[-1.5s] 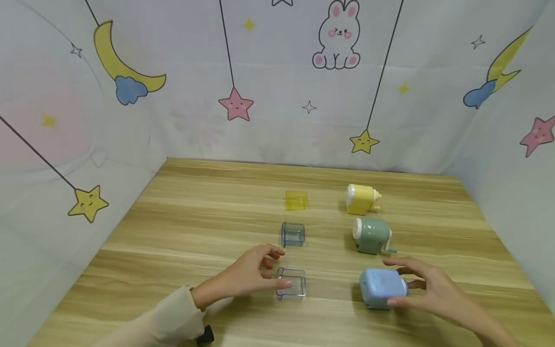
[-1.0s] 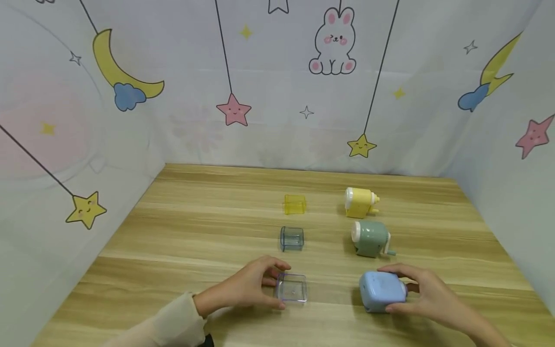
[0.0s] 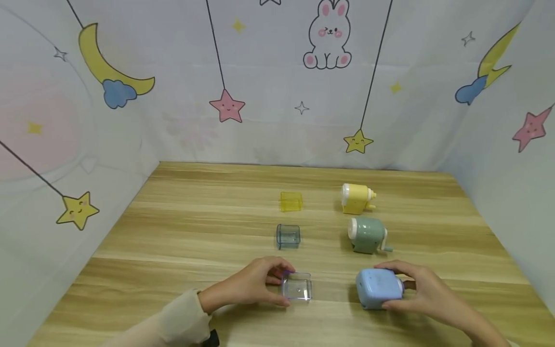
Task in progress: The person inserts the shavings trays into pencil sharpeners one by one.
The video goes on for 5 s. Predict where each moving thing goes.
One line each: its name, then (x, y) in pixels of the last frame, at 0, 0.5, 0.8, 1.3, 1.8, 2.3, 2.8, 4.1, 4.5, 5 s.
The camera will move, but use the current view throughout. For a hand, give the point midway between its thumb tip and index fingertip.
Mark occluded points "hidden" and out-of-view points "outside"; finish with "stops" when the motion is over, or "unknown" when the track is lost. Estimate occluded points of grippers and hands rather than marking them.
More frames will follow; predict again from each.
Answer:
clear shavings tray: (297, 287) (303, 289) (307, 290) (316, 292) (326, 292) (339, 293) (348, 294) (350, 293) stops
left hand: (287, 286) (293, 288) (296, 289) (305, 291) (316, 291) (327, 293) (337, 293) (345, 292) stops

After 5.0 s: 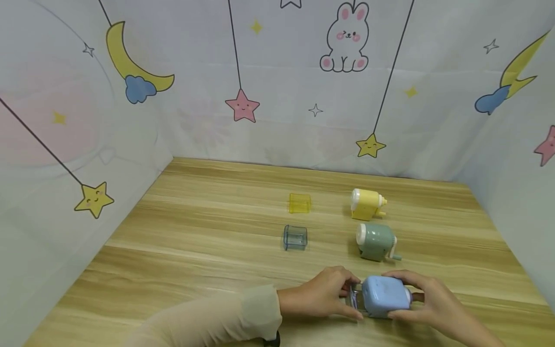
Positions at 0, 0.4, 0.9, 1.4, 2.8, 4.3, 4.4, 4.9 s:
left hand: (355, 297) (359, 298) (364, 298) (365, 299) (349, 286) (288, 266) (285, 262) (278, 241)
right hand: (379, 292) (379, 292) (379, 292) (379, 291) (382, 287) (402, 265) (402, 262) (392, 246)

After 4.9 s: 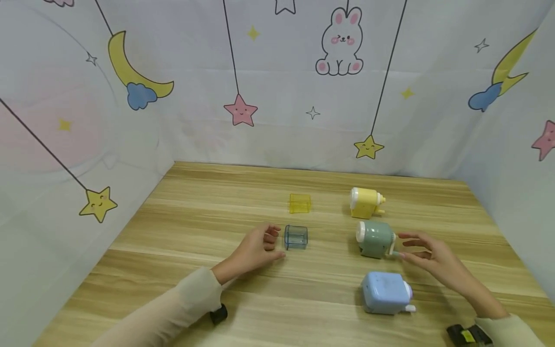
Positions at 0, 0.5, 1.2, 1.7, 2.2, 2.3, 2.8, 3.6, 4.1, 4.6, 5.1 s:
translucent gray-green shavings tray: (296, 237) (296, 237) (297, 237) (300, 238) (305, 239) (307, 239) (313, 239) (324, 242) (330, 242) (338, 243) (344, 243)
left hand: (279, 240) (283, 233) (288, 233) (290, 234) (295, 236) (297, 236) (304, 237) (313, 238) (319, 239) (327, 239) (333, 239)
right hand: (392, 243) (381, 233) (372, 231) stops

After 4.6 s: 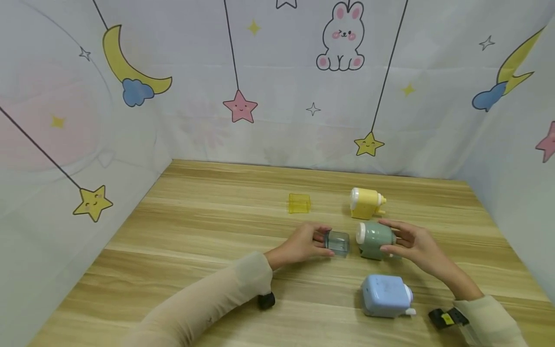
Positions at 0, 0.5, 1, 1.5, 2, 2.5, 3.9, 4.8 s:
translucent gray-green shavings tray: (337, 244) (344, 244) (348, 243) (350, 243) (350, 243) (352, 243) (353, 243) hidden
left hand: (326, 240) (333, 239) (337, 240) (339, 239) (340, 239) (345, 239) (350, 240) (358, 243)

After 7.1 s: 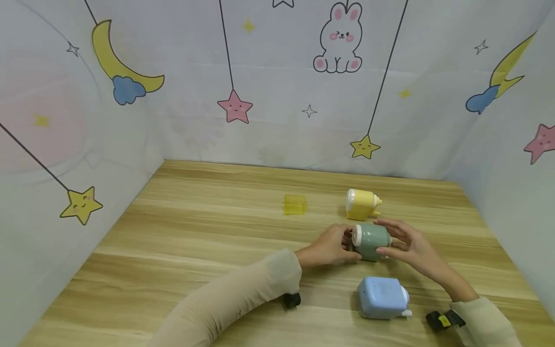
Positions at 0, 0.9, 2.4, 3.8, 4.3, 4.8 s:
left hand: (353, 244) (316, 240) (278, 206) (286, 202) stops
right hand: (371, 233) (384, 244) (390, 224) (363, 199) stops

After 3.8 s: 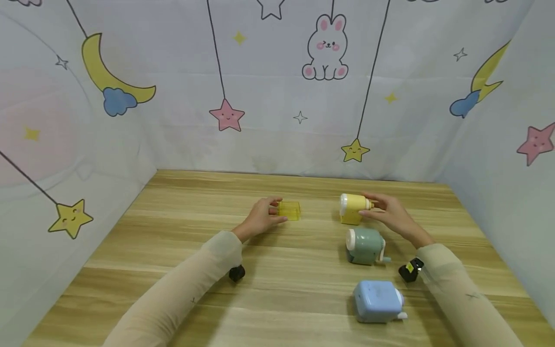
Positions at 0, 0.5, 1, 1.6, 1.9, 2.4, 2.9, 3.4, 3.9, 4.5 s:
translucent yellow shavings tray: (290, 211) (290, 211) (291, 211) (295, 211) (298, 211) (303, 209) (306, 209) (308, 209) stops
left hand: (280, 208) (280, 208) (280, 207) (284, 208) (287, 208) (292, 207) (295, 206) (298, 206) stops

